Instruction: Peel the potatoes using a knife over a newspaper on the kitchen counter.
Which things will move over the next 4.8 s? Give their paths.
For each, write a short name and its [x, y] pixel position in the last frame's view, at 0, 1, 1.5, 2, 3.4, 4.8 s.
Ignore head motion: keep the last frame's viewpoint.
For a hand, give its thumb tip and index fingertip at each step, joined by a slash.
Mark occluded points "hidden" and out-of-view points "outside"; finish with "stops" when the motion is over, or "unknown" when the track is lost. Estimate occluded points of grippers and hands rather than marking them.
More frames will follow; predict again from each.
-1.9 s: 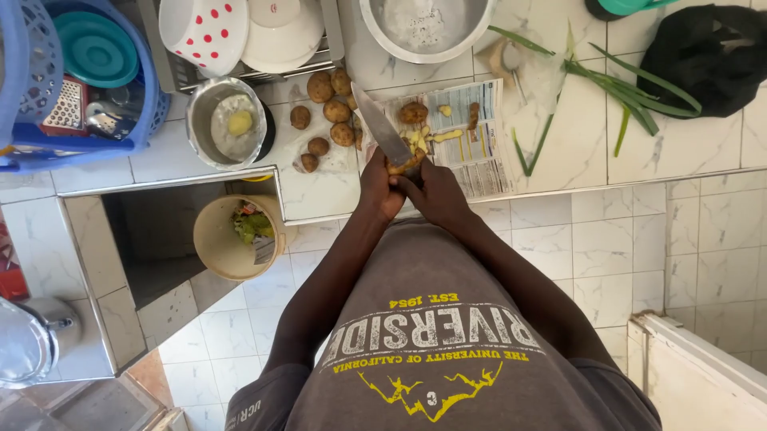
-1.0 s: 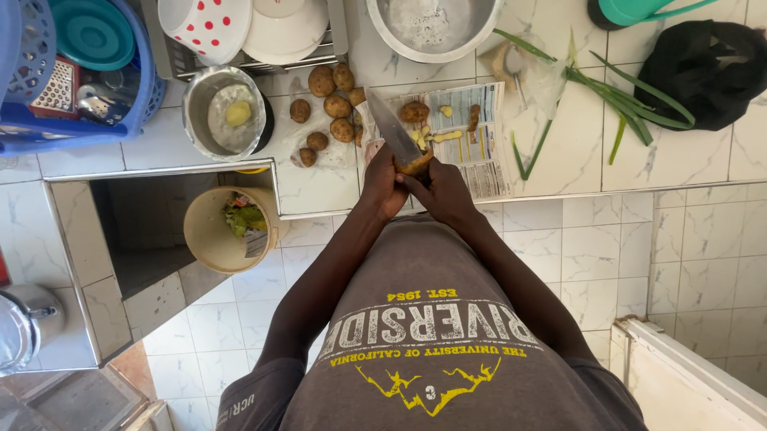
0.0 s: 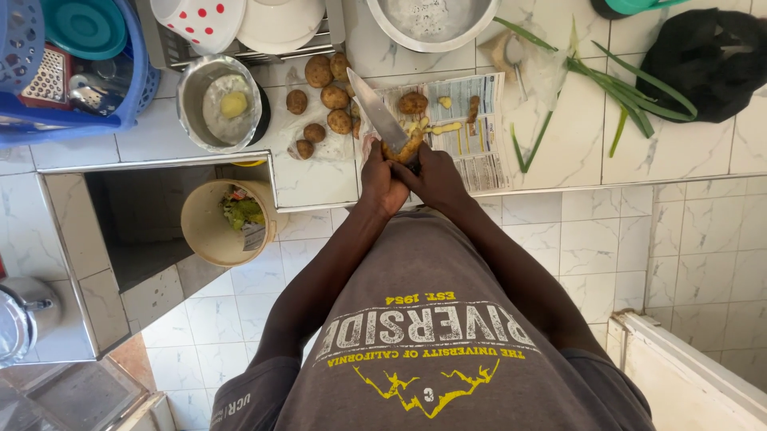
potato: [397, 154] [386, 168] [386, 171] [384, 169] [392, 154] [387, 158]
left hand: [379, 126]/[398, 133] [360, 142]/[387, 147] [352, 151]/[380, 159] [392, 169]/[390, 157] [389, 142]/[384, 138] [376, 125]/[393, 124]
right hand: [391, 162]/[413, 165] [387, 181]/[398, 163] [388, 183]/[397, 168] [390, 174]/[403, 158] [395, 164]/[406, 147] [391, 165]/[410, 175]

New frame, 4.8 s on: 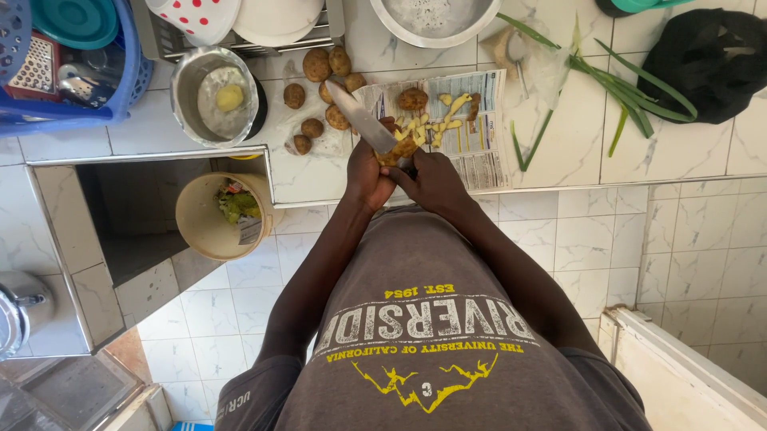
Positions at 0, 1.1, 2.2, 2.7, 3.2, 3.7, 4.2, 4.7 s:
large kitchen knife: [370, 127] [374, 122] [379, 123] [378, 118] [389, 115] [390, 113] [426, 115] [408, 114]
left hand: [376, 123]/[393, 122] [360, 117]/[380, 115] [383, 122]/[399, 134] [373, 114]/[392, 124] [365, 113]/[385, 115] [375, 119]/[389, 130] [371, 124]/[379, 124] [363, 129]/[393, 129]
right hand: [392, 165]/[411, 174] [399, 144]/[396, 178] [392, 170]/[407, 175] [387, 169]/[402, 160] [391, 160]/[404, 169] [385, 165]/[408, 166] [440, 123]/[431, 169] [397, 157]/[409, 157]

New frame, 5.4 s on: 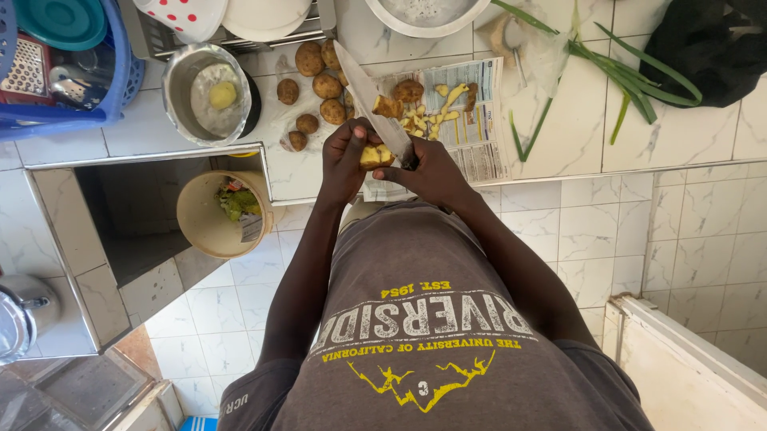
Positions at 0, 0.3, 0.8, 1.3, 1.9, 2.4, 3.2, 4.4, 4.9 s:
left hand: [357, 126]/[374, 141] [355, 119]/[371, 130] [345, 120]/[372, 128] [345, 144]/[380, 119] [365, 115]/[388, 113] [366, 116]/[387, 108] [363, 113]/[387, 112] [374, 114]/[393, 108] [353, 117]/[381, 108]
right hand: [379, 165]/[394, 164] [375, 162]/[383, 154] [372, 160]/[397, 129] [374, 155]/[396, 129] [388, 146]/[395, 157] [383, 152]/[399, 167] [379, 160]/[403, 168] [380, 145]/[390, 154] [378, 149]/[395, 166]

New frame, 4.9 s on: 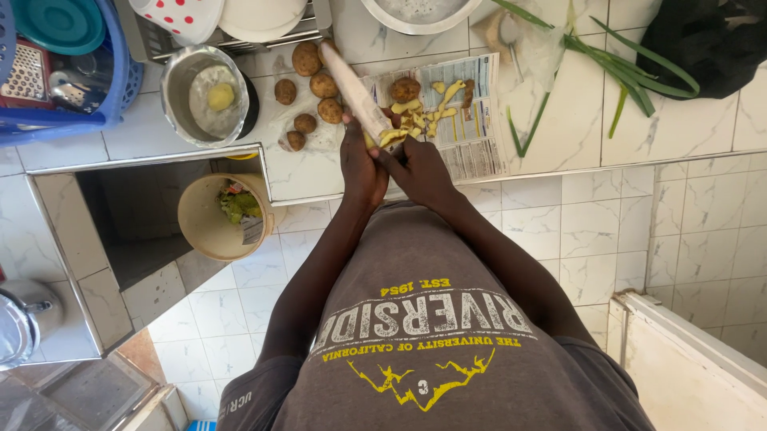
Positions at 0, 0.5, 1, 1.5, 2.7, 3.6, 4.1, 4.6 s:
large kitchen knife: [366, 108] [382, 97] [379, 96] [401, 88] [441, 82] [382, 120] [368, 123] [363, 119]
potato: [378, 142] [371, 148] [379, 149] [360, 137] [381, 147] [376, 158] [379, 157] [379, 150]
left hand: [351, 116]/[379, 108] [359, 130]/[366, 131] [370, 131]/[372, 141] [334, 115]/[343, 116] [364, 120]/[378, 132] [360, 117]/[377, 134] [368, 125]/[378, 130] [367, 117]/[380, 116]
right hand: [376, 148]/[394, 166] [378, 150]/[401, 154] [380, 145]/[397, 165] [394, 133]/[410, 158] [437, 105]/[441, 115] [374, 170]/[410, 131] [379, 162]/[400, 145] [379, 152]/[396, 140]

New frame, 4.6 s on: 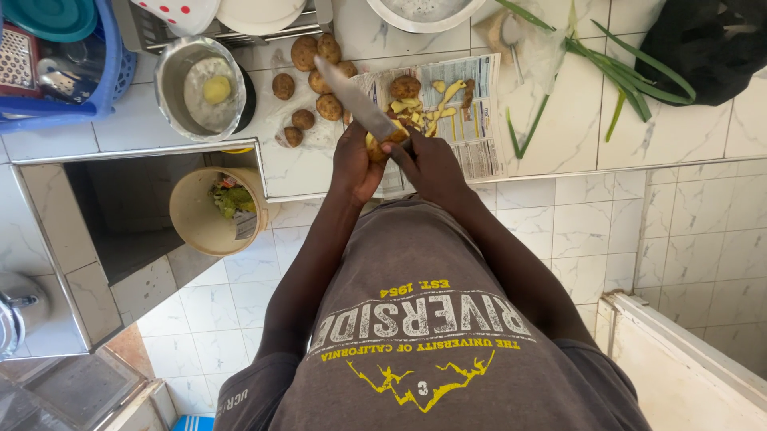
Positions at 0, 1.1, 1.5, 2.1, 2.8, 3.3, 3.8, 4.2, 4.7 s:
large kitchen knife: [366, 113] [367, 115] [397, 97] [383, 102] [374, 115] [358, 127] [401, 92] [389, 103] [368, 118]
left hand: [369, 111]/[382, 110] [368, 112]/[386, 106] [341, 107]/[378, 118] [341, 110]/[381, 128] [344, 110]/[378, 122] [358, 124]/[380, 124] [354, 108]/[381, 116] [380, 111]/[396, 119] [378, 114]/[388, 117]
right hand: [382, 147]/[398, 135] [382, 156]/[403, 161] [390, 145]/[409, 155] [377, 156]/[401, 161] [375, 166]/[396, 133] [373, 168]/[392, 141] [383, 163]/[417, 152] [384, 166]/[417, 157] [385, 160]/[410, 164]

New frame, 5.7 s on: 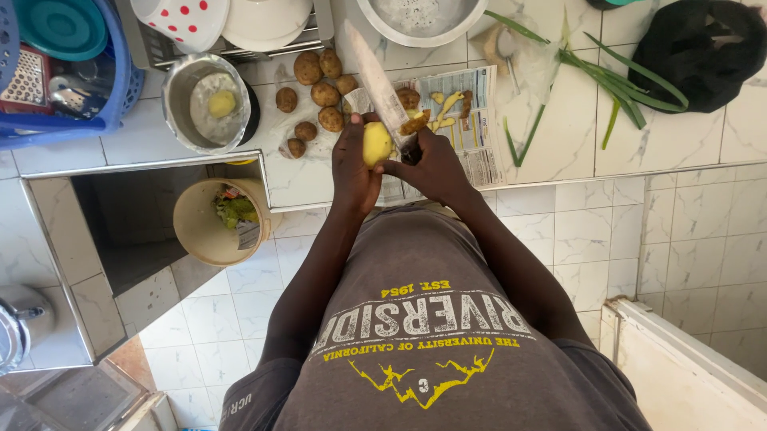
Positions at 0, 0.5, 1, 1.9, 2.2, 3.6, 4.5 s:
large kitchen knife: [387, 99] [361, 125] [388, 96] [362, 126] [364, 118] [387, 116] [369, 119]
potato: [376, 144] [385, 135] [380, 146] [383, 161] [381, 156] [358, 142] [373, 159]
left hand: [353, 118]/[376, 117] [365, 121]/[382, 112] [361, 114]/[384, 120] [379, 123]/[391, 129] [371, 124]/[384, 127] [328, 115]/[369, 123] [366, 136]/[378, 148]
right hand: [380, 162]/[410, 155] [379, 163]/[407, 175] [383, 158]/[410, 159] [383, 169]/[412, 171] [390, 161]/[410, 174] [414, 159]/[410, 164] [399, 161]/[395, 178]

